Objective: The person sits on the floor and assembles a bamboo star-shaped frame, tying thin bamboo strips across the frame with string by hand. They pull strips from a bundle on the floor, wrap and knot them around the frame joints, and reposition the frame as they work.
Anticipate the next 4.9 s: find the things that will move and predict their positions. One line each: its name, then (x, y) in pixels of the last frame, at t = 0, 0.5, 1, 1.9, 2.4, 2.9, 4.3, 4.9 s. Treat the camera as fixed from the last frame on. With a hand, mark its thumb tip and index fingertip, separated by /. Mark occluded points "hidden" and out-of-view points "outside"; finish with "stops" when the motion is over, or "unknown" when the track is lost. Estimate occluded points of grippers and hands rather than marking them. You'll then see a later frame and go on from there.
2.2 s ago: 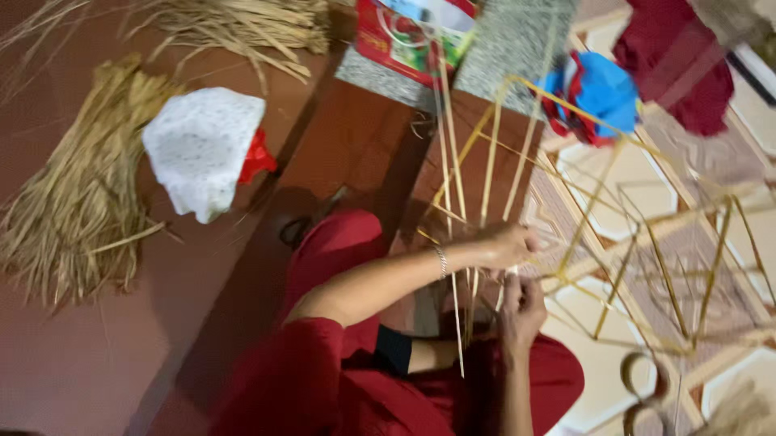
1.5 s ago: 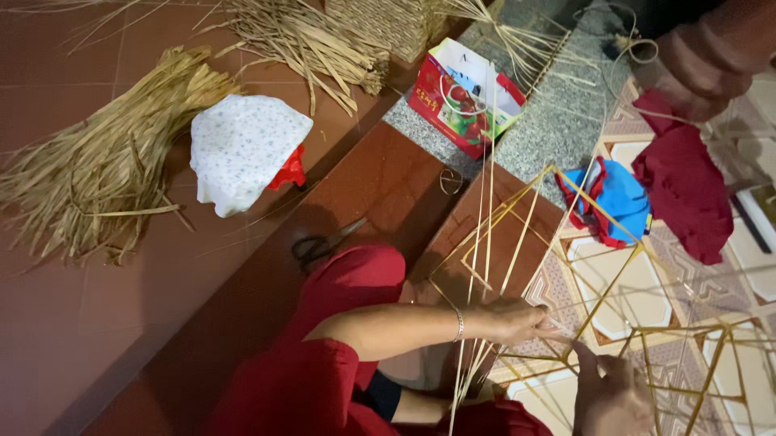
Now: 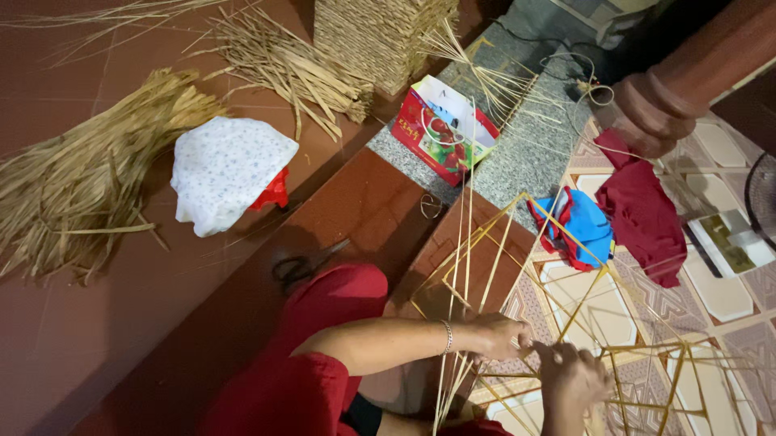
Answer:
yellow box-shaped frame: (552, 309) (551, 330) (566, 341) (549, 351) (555, 350) (566, 359) (561, 349) (569, 349)
flat tan binding strip: hidden (500, 385) (497, 393) (493, 411) (495, 412) hidden (494, 414) (509, 407)
thin pale bamboo strip: hidden hidden hidden hidden outside outside (601, 358) (563, 319)
left hand: (514, 352)/(519, 350) (501, 368)/(486, 375) (491, 342)/(493, 333) (501, 383)/(504, 382) (501, 386)/(506, 383) (517, 426)/(525, 425) (599, 366)/(606, 362) (516, 372)/(513, 371)
right hand: (542, 342)/(558, 349) (509, 401)/(515, 396) (483, 389)/(485, 399) outside outside outside outside/(515, 428) (512, 416)/(508, 416)

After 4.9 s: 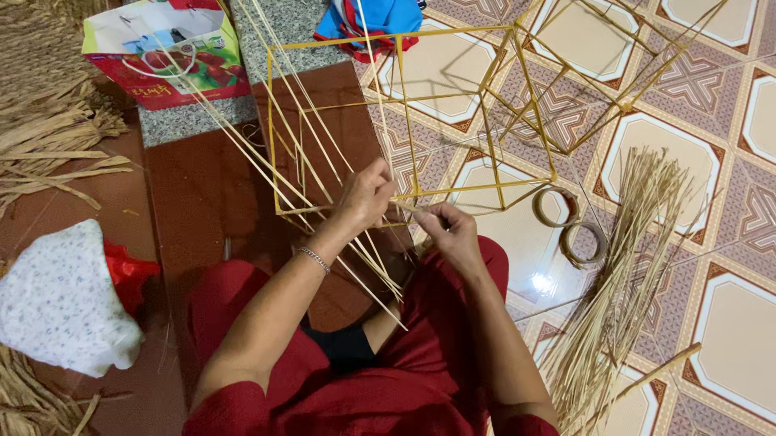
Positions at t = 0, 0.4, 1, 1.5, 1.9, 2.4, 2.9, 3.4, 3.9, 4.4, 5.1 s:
flat tan binding strip: (412, 211) (504, 189) (418, 159) (413, 157) (403, 145) (392, 206) (397, 216) (418, 204) (471, 151) (419, 197) (418, 211)
thin pale bamboo strip: (378, 103) (365, 116) (364, 107) (333, 149) (329, 144) (357, 122) (367, 125) (366, 106) (328, 132) stops
left hand: (392, 183)/(388, 185) (395, 189)/(396, 181) (399, 200)/(402, 197) (389, 198)/(388, 203) (389, 202)/(388, 203) (396, 188)/(393, 187) (397, 194)/(406, 187) (394, 211)/(402, 193) (393, 214)/(397, 189) (400, 208)/(408, 206) (405, 211)/(402, 193)
right hand: (419, 214)/(420, 217) (422, 177)/(425, 175) (412, 206)/(417, 203) (393, 221)/(406, 223) (386, 226)/(406, 221) (392, 226)/(401, 223) (402, 233)/(405, 236) (429, 208)/(435, 205) (409, 152)/(416, 156) (425, 184)/(431, 183) (428, 223)/(435, 218)

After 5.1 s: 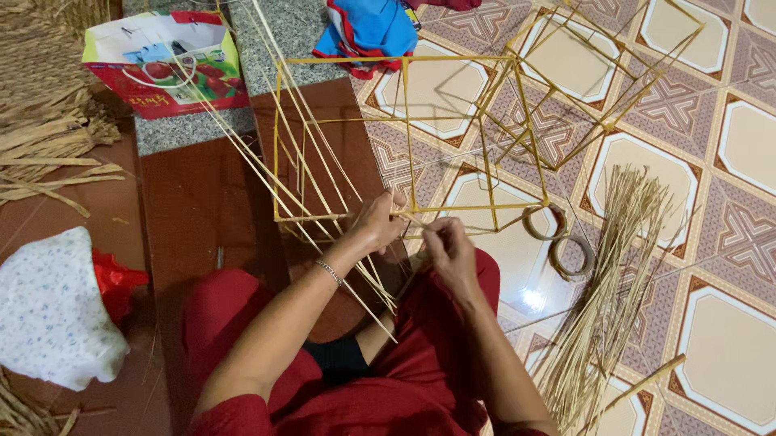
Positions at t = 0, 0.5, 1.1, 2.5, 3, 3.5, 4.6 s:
yellow box-shaped frame: (409, 139) (408, 140) (409, 139) (406, 137) (408, 139) (409, 138) (397, 159)
flat tan binding strip: (415, 220) (405, 177) (407, 226) (431, 224) (430, 224) (458, 197) (421, 247)
thin pale bamboo strip: (327, 145) (328, 146) (329, 150) (375, 123) (374, 125) (374, 120) (346, 136)
left hand: (401, 220)/(399, 203) (397, 216)/(398, 195) (403, 206)/(396, 225) (405, 218)/(423, 206) (408, 218)/(415, 200) (415, 218)/(426, 203) (398, 220)/(409, 215)
right hand: (424, 232)/(431, 228) (393, 185)/(396, 175) (405, 237)/(414, 230) (437, 222)/(446, 216) (437, 234)/(439, 236) (471, 185)/(452, 186) (449, 270)/(450, 267)

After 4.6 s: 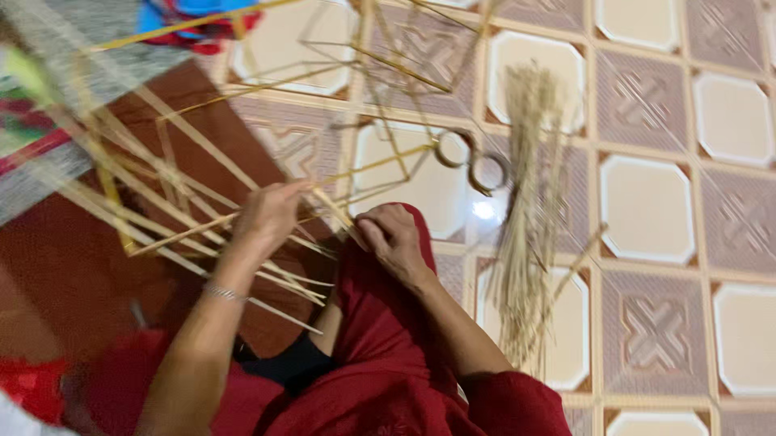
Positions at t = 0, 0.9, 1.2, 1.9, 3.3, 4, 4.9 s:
yellow box-shaped frame: (261, 127) (257, 131) (251, 127) (259, 110) (269, 101) (271, 110) (268, 103)
flat tan binding strip: (335, 210) (341, 216) (342, 216) hidden (355, 177) (317, 133) (321, 202)
thin pale bamboo strip: (182, 121) (213, 156) (201, 147) (186, 115) (200, 105) (206, 122) (199, 109)
thin pale bamboo strip: hidden (553, 232) (570, 217) (354, 258) (295, 97) (308, 89) (294, 90)
left hand: (300, 191)/(310, 181) (302, 212)/(301, 185) (298, 210)/(293, 177) (358, 223)/(365, 208) (316, 169)/(318, 168) (322, 171)/(325, 168) (322, 172)/(324, 171)
right hand: (370, 223)/(371, 219) (553, 252)/(554, 253) (582, 231)/(577, 233) (401, 159)/(388, 156) (350, 156)/(341, 163) (330, 200)/(326, 193) (325, 210)/(329, 201)

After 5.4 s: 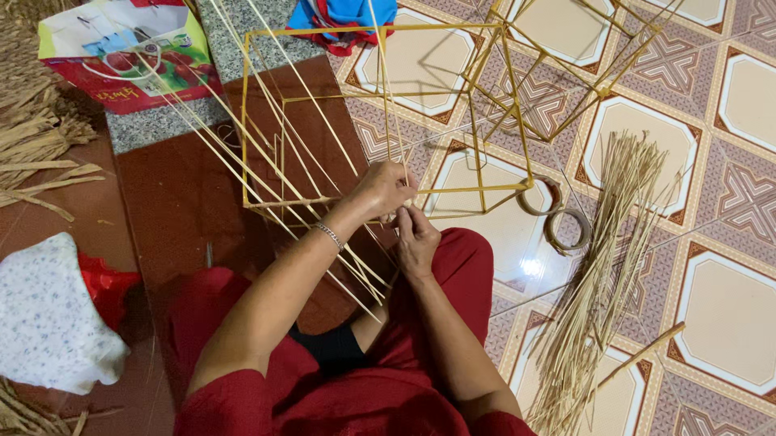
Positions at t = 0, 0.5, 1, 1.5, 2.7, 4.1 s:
flat tan binding strip: (407, 208) (406, 233) (434, 225) (425, 213) stops
thin pale bamboo strip: (390, 103) (377, 95) (376, 99) (377, 96) (378, 96) (387, 80)
left hand: (411, 191)/(412, 190) (419, 193)/(427, 185) (413, 210)/(430, 185) (417, 214)/(419, 189) (418, 207)/(424, 205) (415, 202)/(416, 194)
right hand: (401, 211)/(397, 207) (413, 228)/(407, 229) (443, 221)/(436, 209) (417, 219)/(419, 210) (435, 219)/(440, 212) (428, 207)/(433, 210)

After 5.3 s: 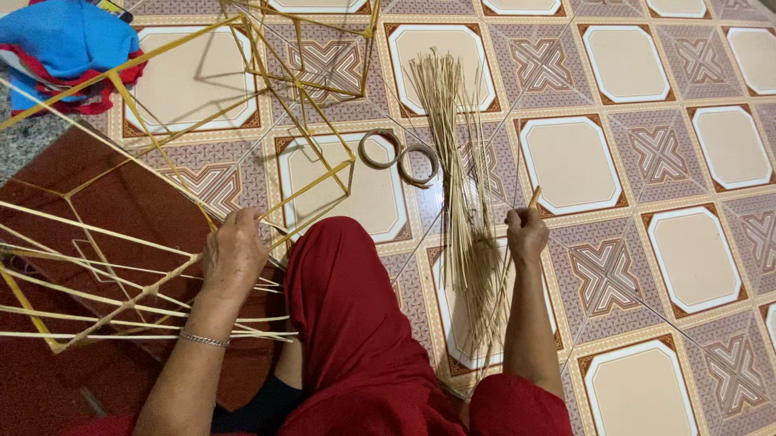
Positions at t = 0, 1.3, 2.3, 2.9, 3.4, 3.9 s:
yellow box-shaped frame: (158, 182) (177, 153) (171, 150) stops
flat tan binding strip: hidden (278, 224) (261, 207) (271, 199) stops
thin pale bamboo strip: (109, 143) (17, 194) stops
thin pale bamboo strip: (518, 182) (267, 230) (194, 106) (143, 101) (210, 90) (218, 116)
left hand: (252, 226)/(254, 213) (191, 180)/(198, 187) (221, 143)/(221, 148) (174, 127)/(171, 119) (227, 143)/(225, 145) (235, 158)/(233, 158)
right hand: (510, 210)/(512, 212) (278, 207)/(278, 209) (270, 210)/(264, 187) (272, 207)/(266, 194) (275, 208)/(270, 207) (277, 205)/(272, 202)

